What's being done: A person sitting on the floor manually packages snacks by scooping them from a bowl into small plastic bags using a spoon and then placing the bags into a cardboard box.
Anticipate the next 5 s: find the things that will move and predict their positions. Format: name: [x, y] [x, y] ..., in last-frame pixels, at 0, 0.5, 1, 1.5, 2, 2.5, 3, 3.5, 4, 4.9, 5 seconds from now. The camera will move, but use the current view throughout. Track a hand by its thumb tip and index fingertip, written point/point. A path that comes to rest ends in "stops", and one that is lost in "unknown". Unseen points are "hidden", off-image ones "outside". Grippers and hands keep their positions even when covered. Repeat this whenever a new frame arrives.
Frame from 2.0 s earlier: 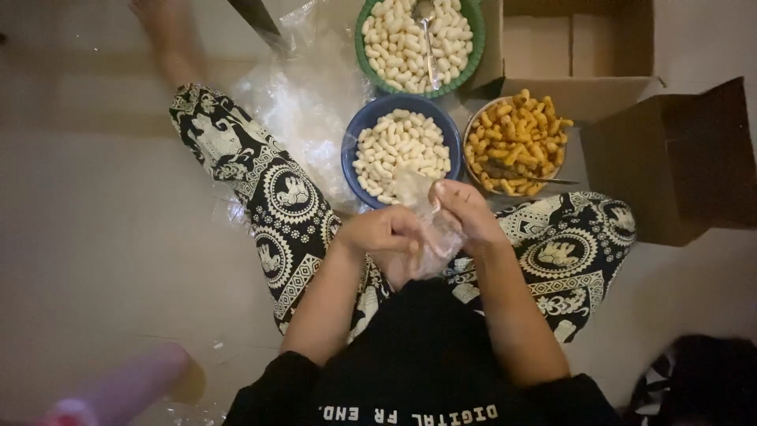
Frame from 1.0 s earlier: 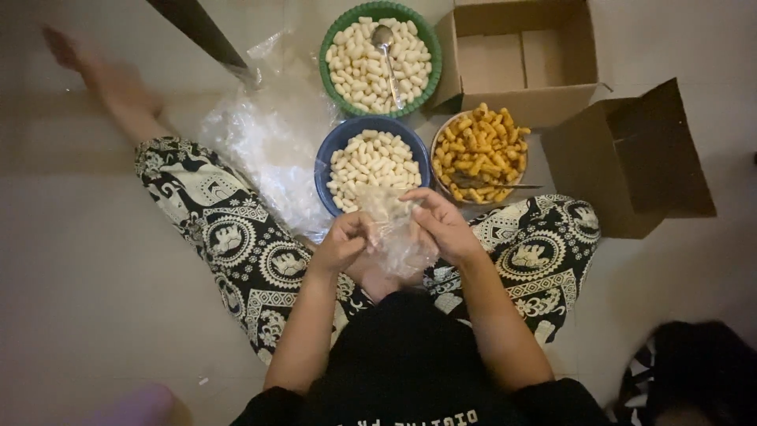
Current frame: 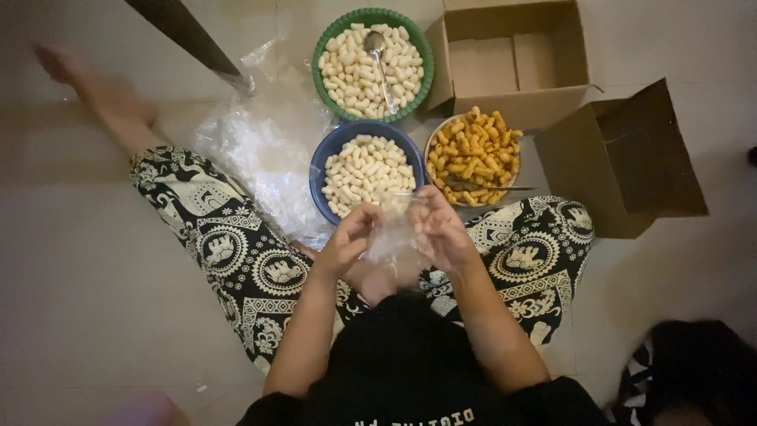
small clear plastic bag: [393, 231] [388, 219] [393, 188] [417, 192] [401, 184] [402, 182] [392, 204] [378, 188] [378, 197] [392, 199] [393, 197]
left hand: [371, 245]/[380, 222] [371, 219]/[371, 213] [357, 215]/[347, 217] [397, 237]/[386, 234] [381, 233]/[384, 233] [388, 240]/[392, 231] [395, 243]/[386, 248] [376, 227]/[373, 214] [384, 236]/[370, 234] [382, 243]/[374, 247] [385, 235]/[379, 234]
right hand: [424, 222]/[418, 190] [410, 231]/[411, 190] [418, 200]/[427, 175] [413, 213]/[418, 194] [421, 204]/[435, 176] [417, 205]/[440, 178] [414, 204]/[416, 197] [428, 200]/[434, 183] [415, 222]/[395, 188] [427, 216]/[394, 194] [410, 222]/[380, 205]

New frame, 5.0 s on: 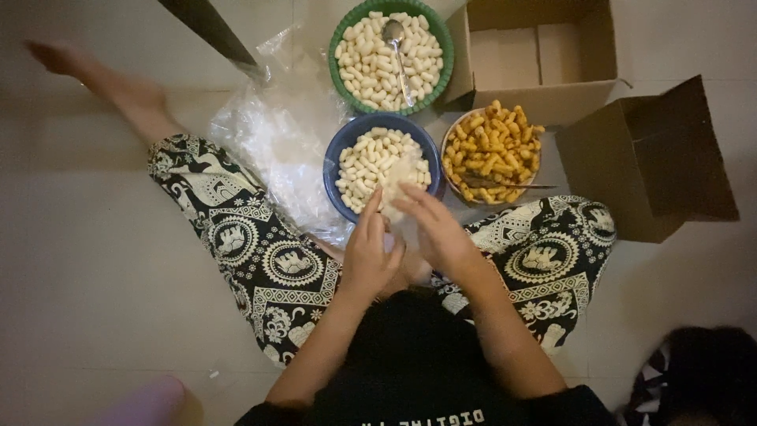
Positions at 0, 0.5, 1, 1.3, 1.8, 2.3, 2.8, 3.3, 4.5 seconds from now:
small clear plastic bag: [405, 193] [387, 217] [384, 226] [399, 220] [394, 214] [373, 211] [393, 201] [333, 229] [361, 217]
left hand: [396, 231]/[389, 230] [381, 258]/[381, 229] [364, 220]/[373, 227] [380, 236]/[365, 202] [365, 217]/[347, 195] [387, 225]/[363, 241] [410, 251]/[384, 221] [368, 221]/[311, 193] [383, 230]/[347, 189]
right hand: [421, 219]/[391, 202] [426, 223]/[401, 207] [413, 226]/[392, 229] [431, 216]/[426, 186] [412, 221]/[408, 236] [389, 239]/[385, 235] [418, 216]/[422, 185] [414, 221]/[417, 217] [408, 231]/[397, 231]

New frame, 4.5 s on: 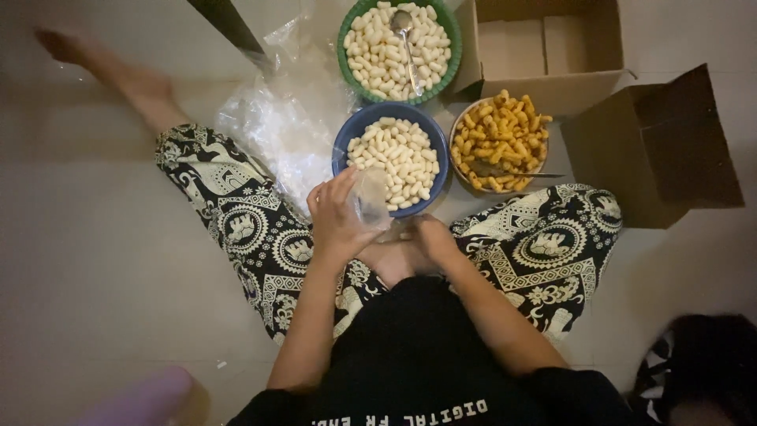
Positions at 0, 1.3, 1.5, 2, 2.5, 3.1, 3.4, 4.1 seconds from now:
small clear plastic bag: [370, 204] [395, 206] [400, 209] [469, 239] [401, 211] [362, 199] stops
metal spoon with patterned handle: [515, 173] [515, 173] [523, 173] [536, 170] [521, 170] [427, 182] [409, 180] [411, 175]
left hand: [392, 216]/[357, 174] [417, 236]/[387, 177] [421, 244]/[393, 182] [480, 267]/[481, 202] [415, 246]/[396, 181] [383, 217]/[347, 180] [376, 221]/[340, 170] [387, 214]/[347, 166]
right hand: [415, 220]/[404, 219] [551, 170]/[566, 169] [543, 187]/[555, 171] [556, 172]/[558, 172] [554, 178]/[547, 189] [460, 190]/[462, 187] [448, 187]/[438, 187] [478, 186]/[468, 182]

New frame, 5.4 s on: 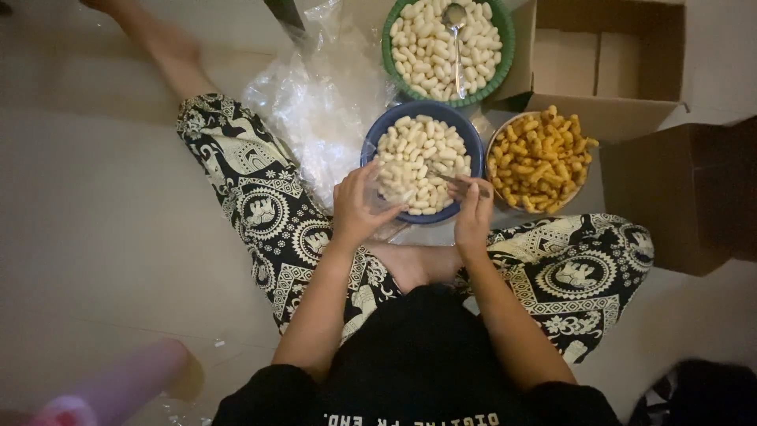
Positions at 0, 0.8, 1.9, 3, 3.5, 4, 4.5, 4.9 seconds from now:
metal spoon with patterned handle: [455, 179] [444, 192] [447, 181] [435, 203] [465, 177] [450, 181] [468, 192] [439, 198]
left hand: [406, 210]/[375, 163] [409, 210]/[378, 164] [406, 204]/[380, 164] [410, 221]/[393, 175] stops
right hand: [478, 185]/[466, 182] [481, 199]/[469, 195] [474, 189]/[463, 187] [460, 215]/[444, 215] [492, 188]/[480, 183] [485, 188]/[476, 184] [513, 196]/[501, 194] [475, 213]/[457, 212]

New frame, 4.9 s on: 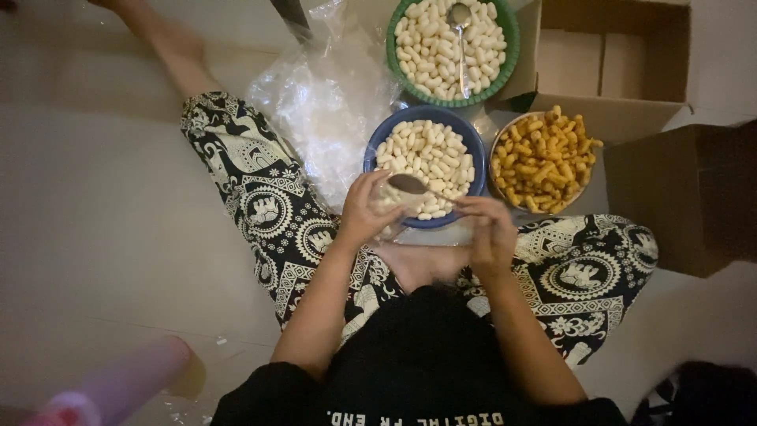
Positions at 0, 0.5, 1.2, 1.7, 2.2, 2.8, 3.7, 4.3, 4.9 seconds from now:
metal spoon with patterned handle: [441, 196] [455, 185] [448, 182] [476, 186] [473, 180] [459, 182] [467, 188] [461, 183] [461, 181]
left hand: [407, 212]/[389, 173] [401, 202]/[381, 170] [402, 203]/[383, 169] [406, 206]/[384, 165] [405, 200]/[386, 172] [405, 204]/[385, 175] [407, 203]/[379, 160] [407, 203]/[383, 164] [407, 204]/[383, 164]
right hand: [478, 212]/[460, 211] [478, 195]/[465, 193] [484, 189]/[469, 189] [519, 193]/[505, 191] [509, 209]/[485, 199] [488, 192]/[473, 189] [518, 193]/[494, 190] [506, 200]/[487, 193] [485, 191]/[471, 190]

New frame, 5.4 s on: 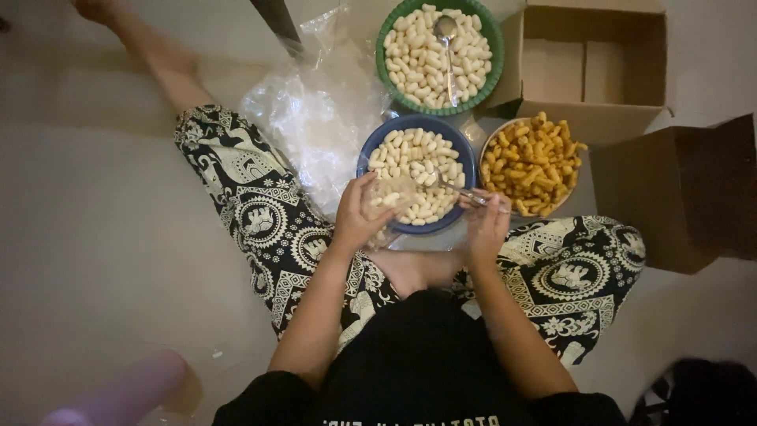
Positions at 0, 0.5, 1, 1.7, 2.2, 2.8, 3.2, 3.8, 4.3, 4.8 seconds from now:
small clear plastic bag: [387, 205] [387, 205] [385, 207] [383, 209] [384, 208] [386, 208] [381, 212] [373, 216] [403, 220] [413, 226]
metal spoon with patterned handle: [460, 191] [449, 198] [457, 188] [435, 197] [454, 193] [448, 198] [434, 194] [443, 191] [453, 194] [453, 194]
left hand: [398, 214]/[375, 175] [399, 217]/[377, 176] [398, 215]/[381, 182] [393, 209]/[377, 185] [395, 211]/[379, 184] [396, 215]/[378, 184] [392, 209]/[374, 187] [365, 192]/[354, 199] [399, 248]/[398, 195] [405, 238]/[400, 215]
right hand: [501, 197]/[488, 197] [491, 199]/[477, 200] [510, 208]/[489, 211] [460, 200]/[447, 204] [491, 196]/[477, 200] [495, 197]/[474, 200] [475, 207]/[461, 207] [454, 212]/[457, 207] [400, 231]/[415, 214] [419, 223]/[425, 208]

